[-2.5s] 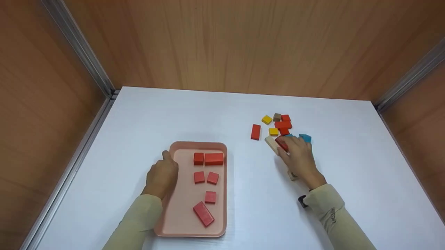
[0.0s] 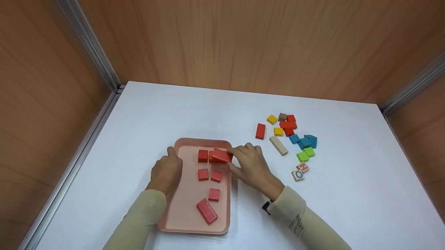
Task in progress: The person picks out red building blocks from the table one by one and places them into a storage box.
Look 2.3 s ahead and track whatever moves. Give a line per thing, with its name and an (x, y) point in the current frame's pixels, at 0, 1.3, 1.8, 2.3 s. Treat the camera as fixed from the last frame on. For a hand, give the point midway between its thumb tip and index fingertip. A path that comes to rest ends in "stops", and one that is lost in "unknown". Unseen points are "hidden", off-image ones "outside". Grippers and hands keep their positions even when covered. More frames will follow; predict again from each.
long red block: (221, 156) (193, 190) stops
right hand: (224, 158) (196, 191) (197, 187) (222, 155)

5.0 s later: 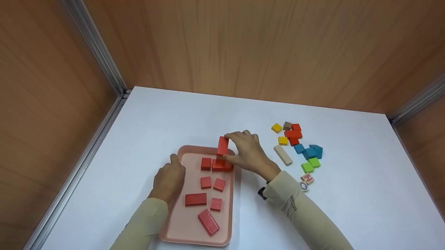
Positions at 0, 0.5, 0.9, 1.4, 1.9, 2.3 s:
long red block: (222, 146) (197, 158) (193, 167) (194, 175) stops
right hand: (219, 147) (195, 160) (193, 171) (192, 179) (192, 175) (210, 152)

